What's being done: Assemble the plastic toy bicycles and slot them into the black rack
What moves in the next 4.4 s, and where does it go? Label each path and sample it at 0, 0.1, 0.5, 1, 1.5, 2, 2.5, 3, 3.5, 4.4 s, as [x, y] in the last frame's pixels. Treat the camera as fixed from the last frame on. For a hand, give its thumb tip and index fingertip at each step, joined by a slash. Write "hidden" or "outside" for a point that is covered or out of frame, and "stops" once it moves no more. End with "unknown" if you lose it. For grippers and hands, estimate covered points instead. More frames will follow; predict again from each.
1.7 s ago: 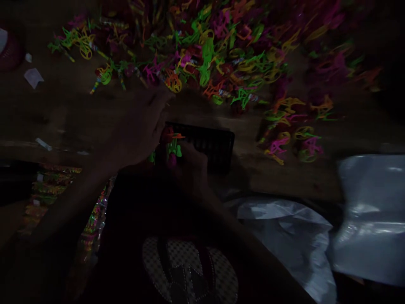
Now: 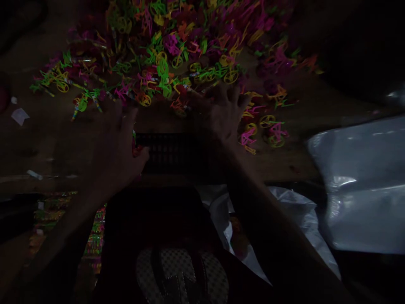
black slotted rack: [166, 153] [163, 148] [169, 157] [172, 158] [168, 157] [161, 156] [164, 156] [167, 155] [164, 153] hidden
orange and pink toy bicycle: [180, 101] [180, 105] [182, 119] [182, 119] [182, 119] [182, 119] [188, 109] [187, 102] [169, 130] [142, 133]
left hand: [141, 147]/[145, 110] [138, 144]/[147, 107] [137, 137]/[140, 104] [132, 135]/[142, 112] [140, 129]/[141, 107] [136, 137]/[147, 106] [134, 138]/[138, 108] [135, 139]/[142, 108] [136, 129]/[142, 105] unknown
right hand: [189, 104]/[190, 104] [191, 107]/[189, 104] [145, 145]/[134, 147] [137, 146]/[128, 151] [211, 120]/[205, 117] [194, 118]/[186, 118] [186, 122]/[190, 120] [183, 117]/[185, 118] [166, 140]/[165, 146] [143, 138]/[136, 139]

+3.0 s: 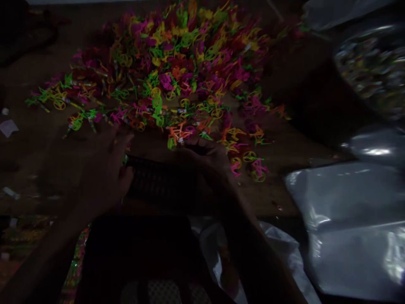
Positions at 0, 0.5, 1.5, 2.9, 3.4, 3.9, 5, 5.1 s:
orange and pink toy bicycle: [180, 135] [163, 158] [136, 157] [128, 159] [127, 158] [116, 161] hidden hidden
right hand: [176, 149]/[179, 148] [159, 168]/[157, 174] [137, 163]/[129, 162] [131, 145]/[125, 150] [134, 150]/[132, 158] [119, 155]/[113, 153] [187, 144]/[188, 141] [181, 143]/[185, 143]

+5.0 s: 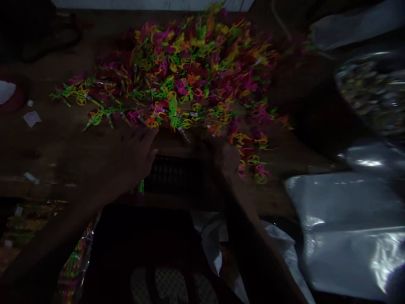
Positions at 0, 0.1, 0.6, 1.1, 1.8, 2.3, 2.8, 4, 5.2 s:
black slotted rack: [172, 174] [170, 173] [165, 165] [167, 165] [171, 168] [171, 167] [171, 165] [167, 171] [168, 172]
green toy bicycle with yellow wheels: hidden hidden [201, 134] [200, 149] [164, 168] [150, 174] [145, 174] hidden hidden
left hand: [155, 148]/[159, 135] [154, 145]/[158, 147] [148, 134]/[152, 134] [150, 139]/[151, 117] [145, 152]/[148, 128] [145, 150]/[146, 128] [149, 153]/[145, 128] [143, 168]/[146, 126] [144, 168]/[140, 129]
right hand: [199, 143]/[200, 140] [194, 141]/[196, 142] [200, 140]/[196, 145] [186, 160]/[187, 154] [159, 173]/[155, 172] [150, 176]/[143, 173] [147, 175]/[141, 173] [161, 132]/[160, 128] [155, 128]/[153, 128]

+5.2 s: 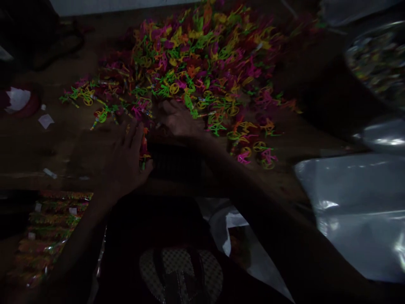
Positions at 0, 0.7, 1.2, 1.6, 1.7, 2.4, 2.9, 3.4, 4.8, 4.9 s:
orange toy bicycle with green handlebar: hidden [172, 129] [179, 136] [168, 143] [164, 142] [152, 146] [153, 141] hidden hidden hidden
left hand: [148, 160]/[143, 123] [150, 135]/[155, 117] [147, 136]/[149, 122] [148, 129]/[153, 126] [147, 130]/[153, 131] [154, 131]/[156, 131] [146, 121]/[149, 112] [150, 140]/[155, 130] [154, 138]/[158, 133] [153, 137]/[159, 133]
right hand: [157, 123]/[155, 123] [169, 140]/[167, 139] [181, 147]/[174, 144] [165, 149]/[162, 154] [159, 149]/[156, 152] [153, 147]/[147, 146] [188, 108]/[190, 103] [184, 132]/[184, 125] unknown

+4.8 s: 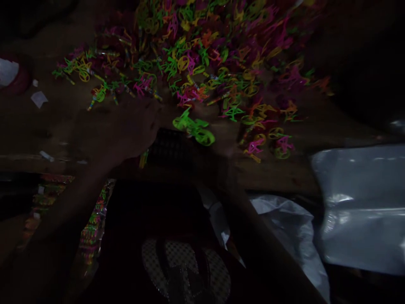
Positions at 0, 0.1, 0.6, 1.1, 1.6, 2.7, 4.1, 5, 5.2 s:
black slotted rack: [172, 149] [174, 150] [176, 145] [178, 149] [182, 145] [178, 139] [174, 144] [174, 143] [175, 140]
all-green toy bicycle: hidden [184, 136] [174, 148] [160, 151] hidden hidden [146, 153] stops
pink toy bicycle: [191, 95] [191, 95] [191, 95] [191, 95] [191, 95] hidden [164, 118] hidden hidden
left hand: [159, 118]/[163, 113] [158, 118]/[164, 113] [159, 115]/[162, 113] [157, 114]/[163, 113] [164, 127]/[162, 101] [152, 129]/[158, 106] [152, 110]/[161, 104] [159, 107]/[163, 113] [158, 107]/[163, 115]

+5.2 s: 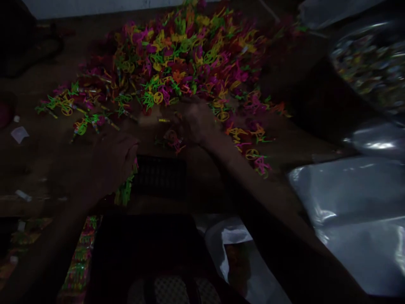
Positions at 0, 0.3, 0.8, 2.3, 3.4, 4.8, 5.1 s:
pink toy bicycle: hidden hidden hidden [138, 160] [139, 164] [138, 146] [138, 149]
red-orange toy bicycle with pink handlebar: [174, 142] [174, 142] [166, 165] [152, 182] [151, 184] [140, 184] [136, 184]
left hand: [135, 146]/[142, 150] [135, 146]/[140, 150] [136, 147]/[138, 152] [138, 147]/[137, 153] [140, 150]/[140, 153] [147, 182]/[145, 173] [136, 178]/[140, 175]

